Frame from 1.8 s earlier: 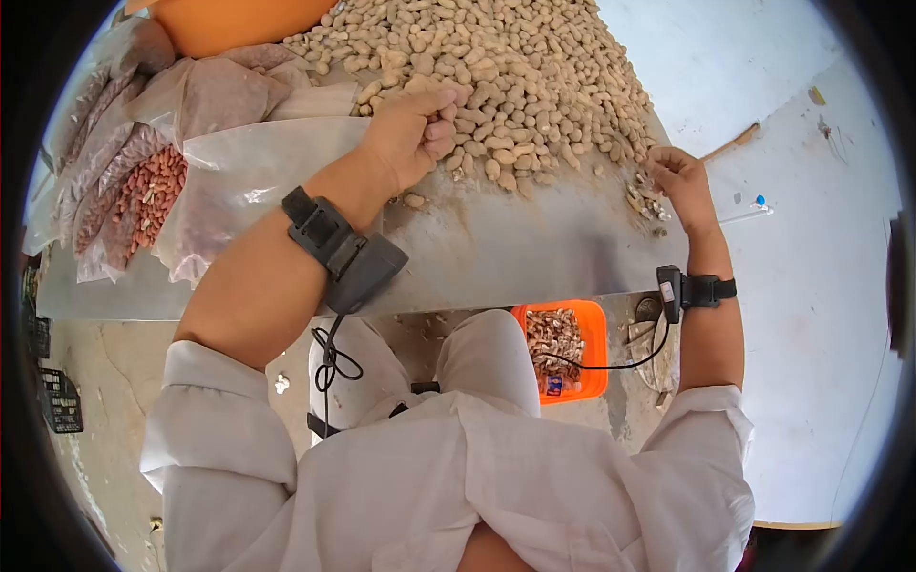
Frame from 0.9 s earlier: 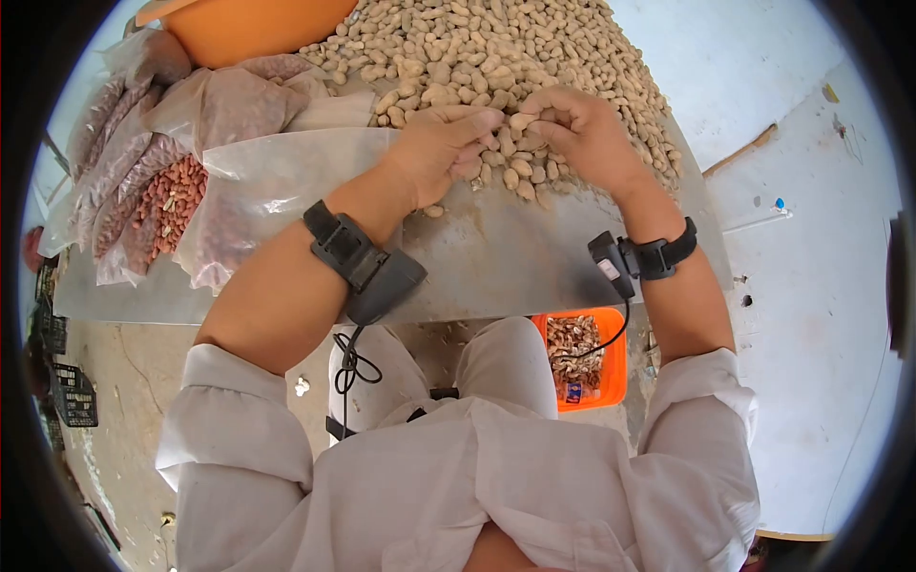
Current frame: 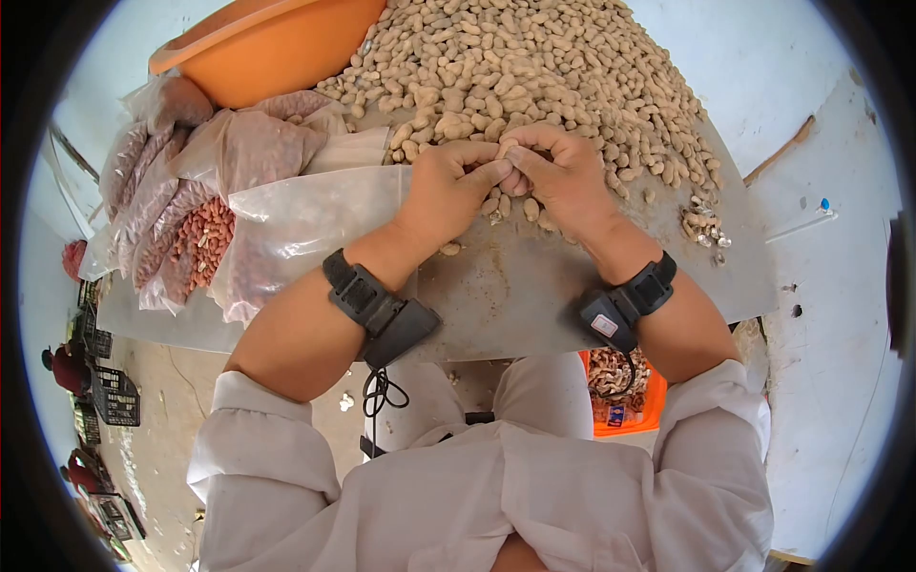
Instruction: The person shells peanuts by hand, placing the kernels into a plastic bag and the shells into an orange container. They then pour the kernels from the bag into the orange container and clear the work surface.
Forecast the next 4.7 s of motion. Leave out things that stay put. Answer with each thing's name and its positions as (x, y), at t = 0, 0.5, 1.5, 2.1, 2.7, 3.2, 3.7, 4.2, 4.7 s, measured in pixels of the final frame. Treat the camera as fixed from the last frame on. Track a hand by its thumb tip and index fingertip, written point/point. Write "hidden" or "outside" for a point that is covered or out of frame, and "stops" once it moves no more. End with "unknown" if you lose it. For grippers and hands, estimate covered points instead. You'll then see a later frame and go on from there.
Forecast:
single red peanut kernel: hidden hidden hidden hidden hidden (433, 253) (446, 186) hidden hidden
left hand: (509, 167)/(514, 174) (501, 153)/(514, 157) (478, 135)/(491, 149) (494, 153)/(503, 168) (421, 99)/(441, 111) (397, 93)/(422, 104) (422, 100)/(443, 123) (426, 103)/(449, 117) (462, 129)/(473, 125)
right hand: (514, 150)/(503, 154) (516, 145)/(503, 139) (516, 144)/(504, 137) (504, 168)/(487, 158) (700, 202)/(700, 194) (447, 258)/(432, 246) (456, 190)/(451, 183) (512, 167)/(517, 159) (505, 109)/(502, 100)

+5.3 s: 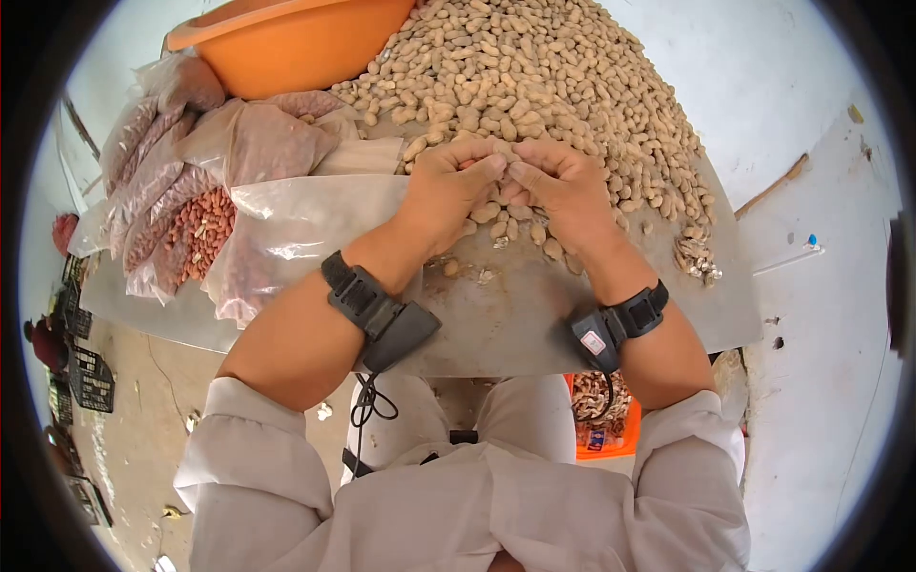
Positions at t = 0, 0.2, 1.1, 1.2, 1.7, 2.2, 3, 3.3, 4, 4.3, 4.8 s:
peanut pod: (505, 153) (507, 154) (514, 146) (514, 145) (485, 167) (493, 152) hidden hidden hidden hidden hidden
peanut pod: hidden hidden hidden hidden hidden hidden hidden hidden hidden (535, 184) (523, 167)
left hand: (499, 155)/(512, 156) (505, 161)/(515, 167) (490, 152)/(505, 157) (491, 151)/(506, 154) (474, 153)/(479, 160) (485, 152)/(492, 164) (475, 139)/(492, 141) (476, 142)/(495, 140) (488, 154)/(499, 147) (503, 167)/(511, 157) (521, 182)/(526, 179)
right hand: (519, 164)/(512, 161) (515, 169)/(504, 174) (524, 155)/(507, 165) (524, 155)/(508, 164) (506, 175)/(500, 154) (513, 166)/(508, 151) (656, 222)/(655, 215) (566, 198)/(568, 194) (569, 187)/(571, 178) (541, 184)/(543, 174) (529, 170)/(521, 160)

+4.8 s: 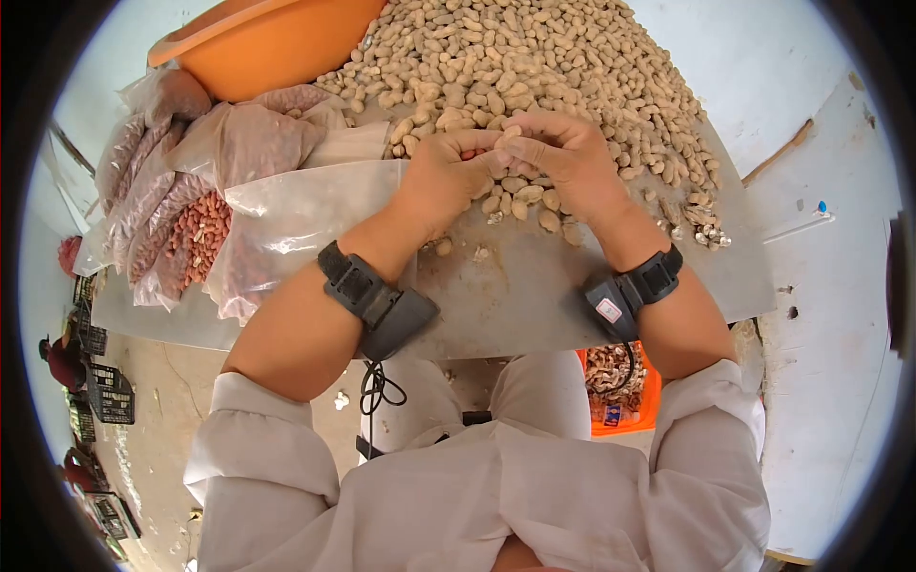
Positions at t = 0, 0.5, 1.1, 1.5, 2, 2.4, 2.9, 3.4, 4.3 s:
peanut pod: (508, 139) (502, 145) (504, 135) (497, 132) (505, 139) (733, 198) hidden hidden hidden
left hand: (507, 154)/(514, 151) (507, 155)/(511, 165) (491, 136)/(505, 146) (479, 129)/(486, 146) (509, 149)/(516, 138) (486, 129)/(500, 129) (449, 108)/(464, 110) (462, 115)/(476, 118) (491, 129)/(504, 129)
right hand: (514, 141)/(506, 132) (509, 140)/(501, 146) (525, 125)/(508, 125) (522, 127)/(503, 124) (518, 137)/(504, 127) (713, 197)/(707, 185) (680, 207)/(673, 185) (551, 163)/(541, 147) (504, 148)/(490, 119)

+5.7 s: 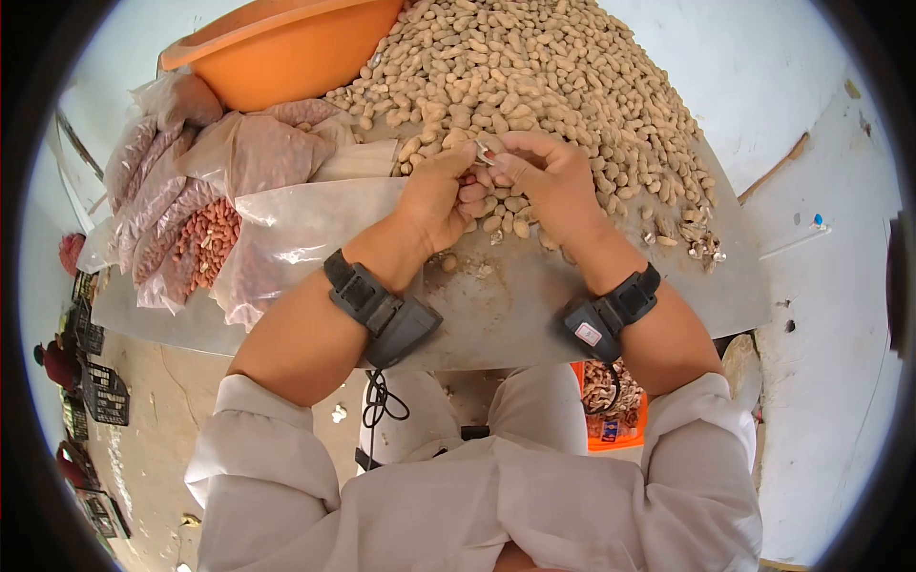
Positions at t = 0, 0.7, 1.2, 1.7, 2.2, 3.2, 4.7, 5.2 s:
peanut pod: hidden hidden hidden hidden hidden (510, 172) (497, 162) (628, 143)
handful of red peanut kernels: (467, 179) (460, 185) (454, 181) (448, 177) (442, 172) (471, 168) (470, 185) (452, 174)
left hand: (469, 146)/(485, 159) (472, 144)/(479, 158) (483, 152)/(487, 163) (470, 133)/(483, 146) (441, 121)/(454, 148) (507, 165)/(508, 162) (467, 142)/(483, 164) (451, 129)/(478, 140)
right hand: (503, 159)/(496, 149) (496, 164)/(490, 149) (494, 161)/(494, 146) (694, 203)/(700, 195) (528, 172)/(522, 163) (510, 178)/(511, 175) (510, 168)/(505, 149) (628, 147)/(629, 138)

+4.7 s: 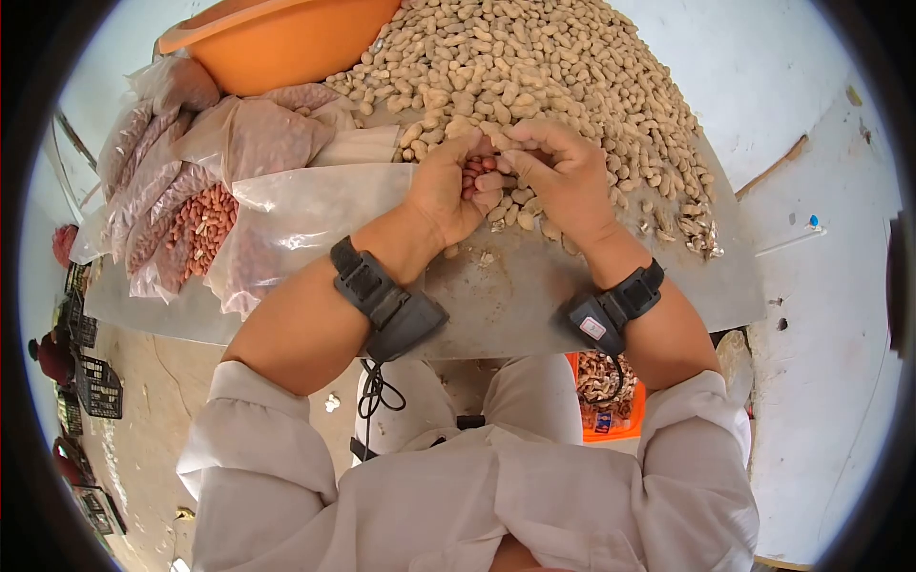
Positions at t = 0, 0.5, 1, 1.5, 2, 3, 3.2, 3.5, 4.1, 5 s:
peanut pod: (504, 150) (634, 136) hidden hidden hidden hidden hidden hidden hidden hidden
peanut pod: hidden hidden hidden hidden (517, 129) (514, 143) (520, 151) (516, 169) (518, 144) (525, 142)
handful of red peanut kernels: (475, 172) (457, 160) (443, 150) (440, 149) (448, 150) (467, 151) (479, 161) (485, 168) (485, 166) (485, 161)
left hand: (473, 128)/(489, 151) (458, 115)/(485, 127) (434, 111)/(467, 117) (433, 108)/(465, 108) (483, 133)/(487, 128) (509, 145)/(519, 138) (515, 161)/(520, 152) (520, 173)/(519, 172) (510, 151)/(517, 162) (518, 163)/(517, 141)
right hand: (516, 156)/(512, 137) (634, 140)/(636, 132) (683, 207)/(687, 188) (573, 163)/(557, 148) (530, 139)/(526, 122) (528, 158)/(522, 143) (532, 150)/(524, 140) (524, 160)/(520, 162) (533, 140)/(521, 141) (528, 146)/(513, 140)

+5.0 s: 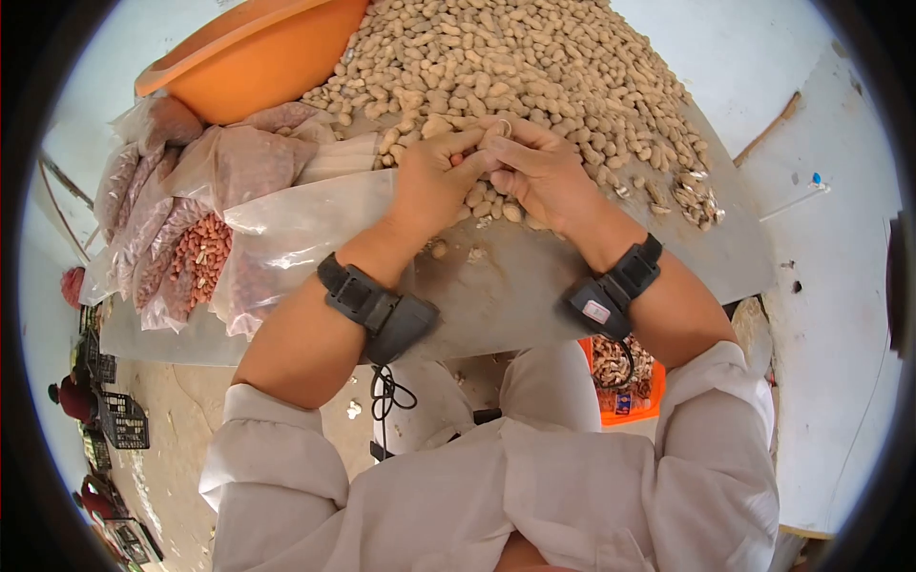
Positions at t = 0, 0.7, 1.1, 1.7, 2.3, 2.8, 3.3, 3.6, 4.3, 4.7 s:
bunch of empty peanut shells: (694, 199) (694, 199) (694, 199) (682, 200) (694, 220) (740, 235) (674, 364) hidden hidden hidden
left hand: (492, 155)/(489, 133) (447, 122)/(457, 121) (423, 110)/(433, 118) (422, 110)/(439, 112) (420, 111)/(442, 115) (419, 112)/(439, 115) (418, 112)/(440, 116) (420, 114)/(443, 117) stops
right hand: (499, 136)/(484, 132) (709, 206)/(710, 196) (692, 185)/(689, 162) (668, 215)/(677, 174) (683, 225)/(689, 204) (732, 235)/(740, 220) (689, 355)/(702, 343) (765, 292)/(765, 289) (709, 188)/(691, 172) (665, 194)/(662, 179)

